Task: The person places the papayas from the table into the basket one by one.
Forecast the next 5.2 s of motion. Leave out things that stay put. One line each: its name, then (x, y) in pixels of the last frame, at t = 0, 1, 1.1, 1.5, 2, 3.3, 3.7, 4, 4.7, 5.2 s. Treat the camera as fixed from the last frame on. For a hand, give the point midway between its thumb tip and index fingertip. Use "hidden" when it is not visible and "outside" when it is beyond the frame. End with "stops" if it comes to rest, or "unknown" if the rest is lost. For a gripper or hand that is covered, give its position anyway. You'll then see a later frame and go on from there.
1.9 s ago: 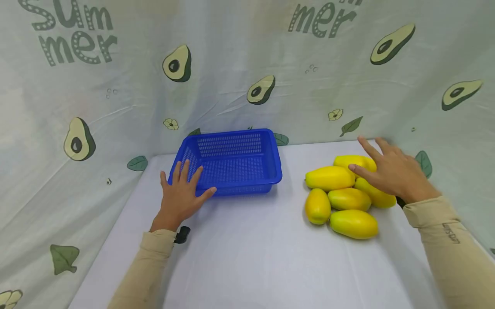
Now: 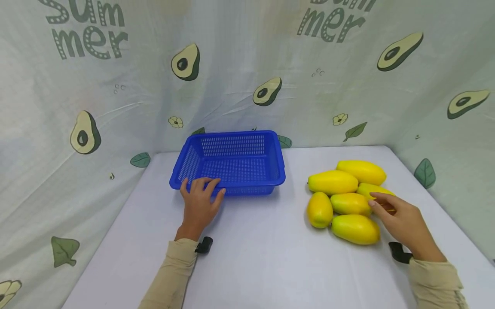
yellow papaya with green tip: (356, 229) (356, 229) (356, 229) (355, 229) (355, 230) (364, 212) (368, 201) (360, 194) (345, 176) (337, 168)
right hand: (377, 201) (369, 222) (369, 222) (369, 225) (369, 225) (381, 210) (386, 199) (377, 190) (356, 173) (350, 167)

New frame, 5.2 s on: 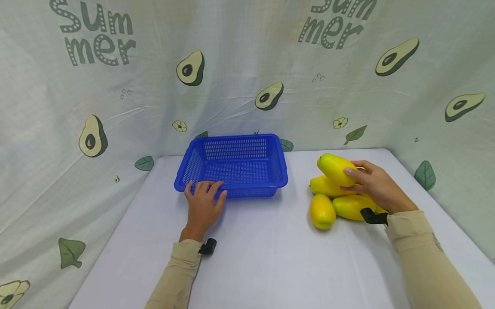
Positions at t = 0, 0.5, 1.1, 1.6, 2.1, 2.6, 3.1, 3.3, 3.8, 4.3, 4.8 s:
yellow papaya with green tip: (338, 169) (327, 159) (307, 144) (296, 137) (282, 134) (269, 137) (250, 147) (251, 148) (242, 148) (233, 154) (226, 154)
right hand: (350, 168) (339, 158) (315, 142) (302, 134) (289, 131) (279, 132) (263, 140) (261, 143) (251, 145) (242, 151) (235, 150)

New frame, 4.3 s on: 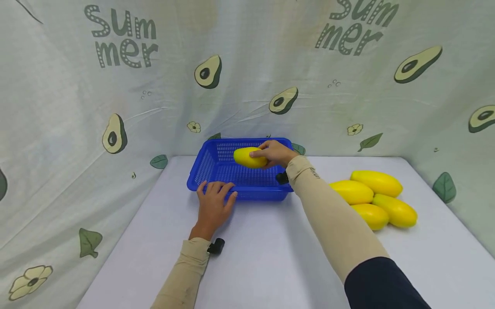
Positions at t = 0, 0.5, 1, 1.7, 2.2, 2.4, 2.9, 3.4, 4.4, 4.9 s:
yellow papaya with green tip: (251, 157) (245, 156) (237, 166) stops
right hand: (255, 154) (248, 152) (247, 147) (283, 136) (304, 137) (309, 139) (319, 152) (325, 173) (332, 201) (328, 210)

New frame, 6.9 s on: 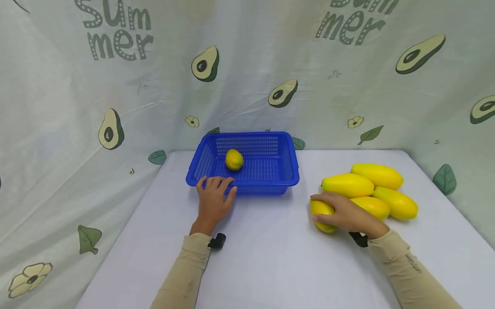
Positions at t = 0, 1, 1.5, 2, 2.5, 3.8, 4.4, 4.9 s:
yellow papaya: (325, 214) (332, 196) (329, 183) (330, 173) (324, 159) (297, 145) (293, 141) (284, 136)
right hand: (316, 210) (330, 186) (328, 172) (332, 159) (326, 144) (296, 132) (289, 128) (279, 123)

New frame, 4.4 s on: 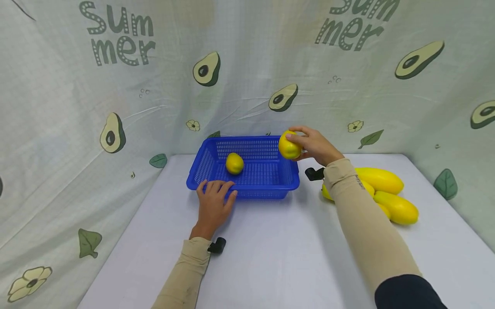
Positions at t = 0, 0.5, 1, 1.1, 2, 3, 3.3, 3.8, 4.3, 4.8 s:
yellow papaya: (291, 145) (283, 141) (275, 144) (275, 144) (245, 172) stops
right hand: (289, 132) (279, 127) (269, 131) (269, 131) (261, 132) (292, 141) (301, 144) (317, 147) (336, 154) (352, 160)

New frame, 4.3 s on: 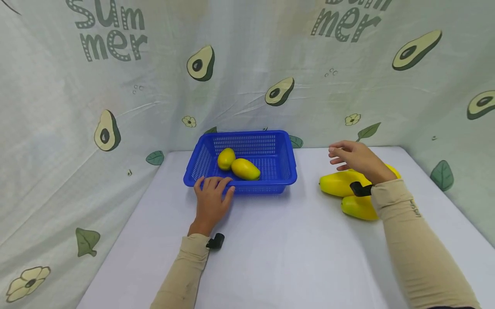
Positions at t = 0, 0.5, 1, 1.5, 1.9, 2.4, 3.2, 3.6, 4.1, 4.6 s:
long yellow papaya: (344, 183) (344, 183) (344, 183) (344, 183) (337, 184) (336, 184) (334, 185) (335, 184) (332, 178) (332, 170)
right hand: (334, 148) (350, 154) (349, 166) (346, 176) (346, 180) (346, 182) (346, 182) (346, 181) (346, 174) (349, 163)

